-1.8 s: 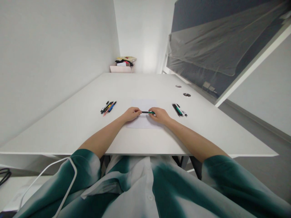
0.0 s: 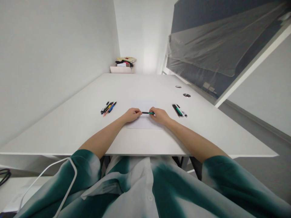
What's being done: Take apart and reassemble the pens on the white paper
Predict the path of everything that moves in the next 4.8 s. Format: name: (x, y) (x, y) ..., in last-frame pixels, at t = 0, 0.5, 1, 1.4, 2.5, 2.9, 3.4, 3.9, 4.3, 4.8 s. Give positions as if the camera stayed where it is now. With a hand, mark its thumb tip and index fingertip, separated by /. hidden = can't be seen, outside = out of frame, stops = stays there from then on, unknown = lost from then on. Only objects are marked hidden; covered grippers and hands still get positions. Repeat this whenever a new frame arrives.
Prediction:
green pen with black grip: (149, 113) (149, 113) (150, 113) (150, 111) (152, 106) (152, 107) (168, 105) (161, 107) (161, 107) (164, 106)
left hand: (142, 113)/(141, 116) (142, 114)/(142, 115) (142, 113)/(142, 113) (142, 113)/(143, 113) (142, 111)/(142, 112) (143, 111)/(142, 112) (141, 114)/(140, 109) stops
right hand: (151, 114)/(149, 113) (151, 114)/(149, 114) (151, 114)/(149, 114) (151, 113)/(151, 113) (162, 100)/(153, 104) (157, 100)/(151, 106) (158, 104)/(159, 106) (154, 108)/(156, 111) (154, 109)/(156, 111) (155, 107)/(157, 109)

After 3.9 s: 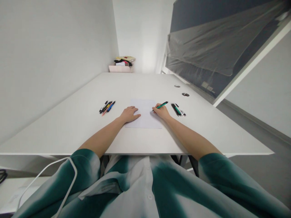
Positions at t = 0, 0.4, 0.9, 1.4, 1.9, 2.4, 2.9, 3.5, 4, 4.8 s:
green pen with black grip: (161, 107) (160, 107) (163, 105) (157, 109) (151, 106) (151, 106) (151, 106) (148, 112) (146, 114) (144, 116)
left hand: (140, 115)/(138, 111) (140, 115)/(138, 111) (140, 115)/(138, 110) (146, 114)/(148, 112) (142, 111)/(142, 111) (142, 111)/(143, 111) (141, 112)/(141, 112) (137, 112)/(139, 112) (137, 111)/(139, 111) (136, 110)/(138, 109)
right hand: (153, 108)/(155, 110) (153, 109)/(155, 111) (154, 106)/(156, 109) (148, 109)/(147, 110) (160, 98)/(152, 104) (159, 99)/(152, 105) (160, 100)/(150, 105) (150, 109)/(148, 112) (149, 116)/(143, 113) (145, 118)/(149, 121)

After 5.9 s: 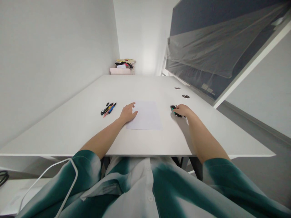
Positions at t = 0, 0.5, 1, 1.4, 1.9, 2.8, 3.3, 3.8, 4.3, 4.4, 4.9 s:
blue pen with black grip: (112, 108) (112, 108) (112, 108) (112, 108) (112, 108) (112, 108) (112, 108) (112, 108) (112, 108) (113, 108) (121, 108)
left hand: (136, 111)/(135, 103) (136, 112)/(136, 104) (136, 112)/(135, 104) (136, 112)/(136, 105) (136, 111)/(135, 106) (136, 113)/(133, 108) (136, 113)/(133, 108) (126, 107)/(125, 105) (113, 107)/(113, 106) (114, 108)/(113, 106) (122, 108)/(121, 105)
right hand: (175, 111)/(176, 114) (174, 112)/(176, 114) (175, 112)/(176, 114) (175, 112)/(176, 114) (169, 106)/(169, 107) (154, 114)/(155, 111) stops

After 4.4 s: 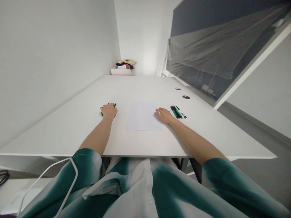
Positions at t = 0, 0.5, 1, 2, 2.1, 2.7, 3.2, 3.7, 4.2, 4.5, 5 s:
blue pen with black grip: (113, 108) (121, 108) (140, 109) (144, 110) stops
left hand: (114, 108)/(113, 107) (122, 108)/(121, 105) (141, 109)/(138, 107) (136, 110)/(135, 110) stops
right hand: (154, 113)/(155, 111) (155, 113)/(155, 110) (148, 114)/(146, 110) (153, 112)/(153, 110) stops

